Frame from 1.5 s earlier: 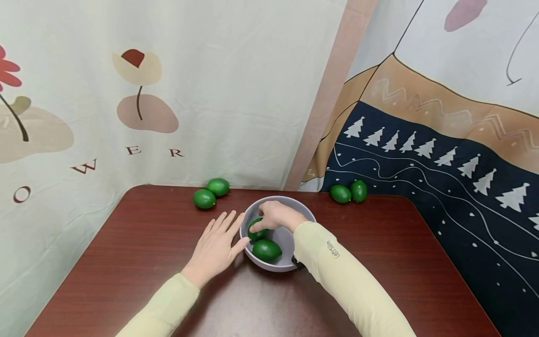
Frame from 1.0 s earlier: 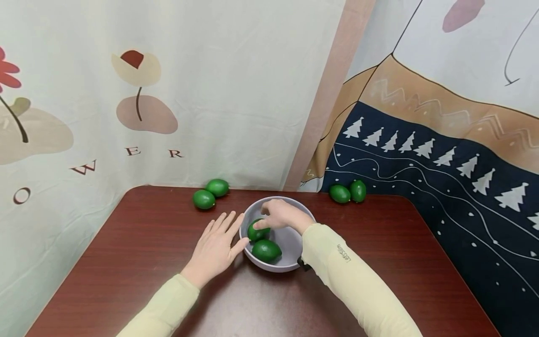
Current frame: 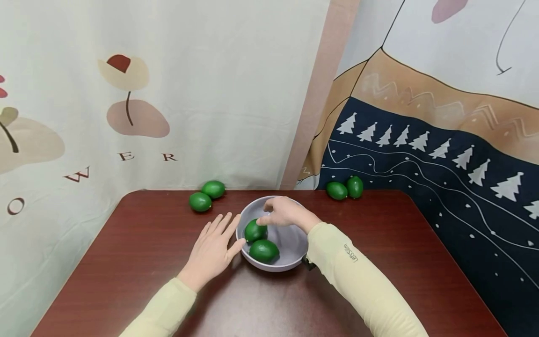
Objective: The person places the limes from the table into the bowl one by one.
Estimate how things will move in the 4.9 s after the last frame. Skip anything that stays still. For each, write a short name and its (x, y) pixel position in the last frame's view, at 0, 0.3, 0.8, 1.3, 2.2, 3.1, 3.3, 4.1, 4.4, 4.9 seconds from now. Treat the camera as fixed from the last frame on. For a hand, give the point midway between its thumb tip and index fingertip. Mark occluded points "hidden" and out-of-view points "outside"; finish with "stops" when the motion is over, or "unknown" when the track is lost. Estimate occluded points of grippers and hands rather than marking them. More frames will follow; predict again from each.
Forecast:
right hand: (253, 217) (254, 214) (258, 209) (263, 204) (278, 200) (295, 190) (300, 188) (318, 188) (324, 190) (329, 188)

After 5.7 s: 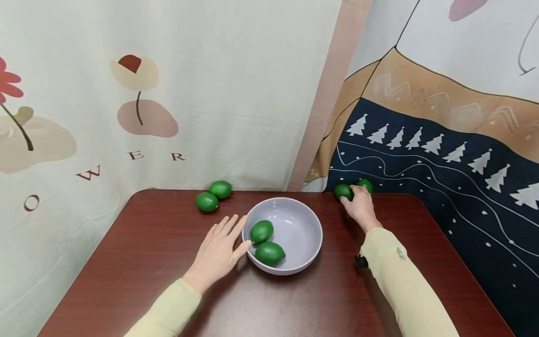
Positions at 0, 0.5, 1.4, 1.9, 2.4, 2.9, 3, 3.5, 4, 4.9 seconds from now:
green lime: (343, 192) (342, 191) (342, 192) (341, 194) (340, 195) (340, 191) (341, 191) (339, 188) (336, 185) (319, 184)
right hand: (341, 192) (341, 191) (340, 192) (337, 195) (337, 195) (336, 191) (337, 190) (335, 188) (330, 183) (315, 184)

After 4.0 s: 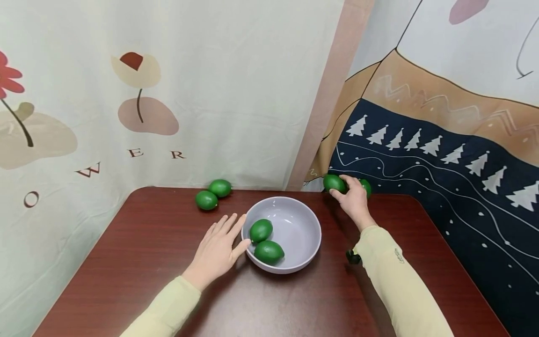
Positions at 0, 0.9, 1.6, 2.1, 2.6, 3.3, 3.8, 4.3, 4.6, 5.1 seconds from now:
green lime: (335, 184) (319, 184) (310, 185) (305, 186) (302, 187) (296, 191) (290, 196) (286, 199) stops
right hand: (329, 183) (314, 184) (305, 185) (299, 186) (296, 188) (290, 191) (285, 196) (280, 198) (279, 198) (276, 199)

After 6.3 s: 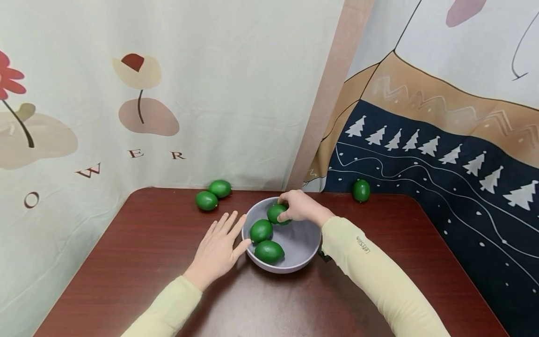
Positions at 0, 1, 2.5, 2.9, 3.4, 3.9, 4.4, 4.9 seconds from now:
green lime: (279, 214) (279, 219) (286, 225) stops
right hand: (270, 213) (269, 219) (278, 205) (286, 201) (300, 194) (319, 189) (336, 189) (351, 187)

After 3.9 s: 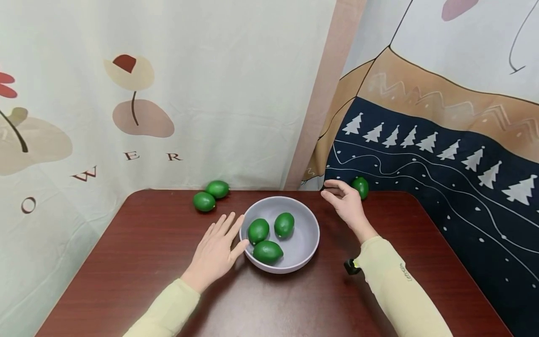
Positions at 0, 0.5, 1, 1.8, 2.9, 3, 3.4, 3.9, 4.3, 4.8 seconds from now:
right hand: (316, 188) (334, 187) (349, 185) (361, 185) (359, 188) (359, 188) (357, 188) (357, 189) (359, 188) (361, 184)

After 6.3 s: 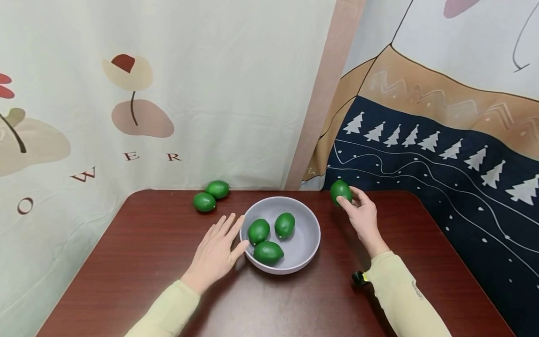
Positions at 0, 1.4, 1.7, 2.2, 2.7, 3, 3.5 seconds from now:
green lime: (341, 193) (315, 212) (311, 216) (306, 220) (301, 226) (297, 228) (292, 234)
right hand: (336, 192) (308, 211) (305, 215) (299, 220) (293, 226) (289, 228) (284, 234)

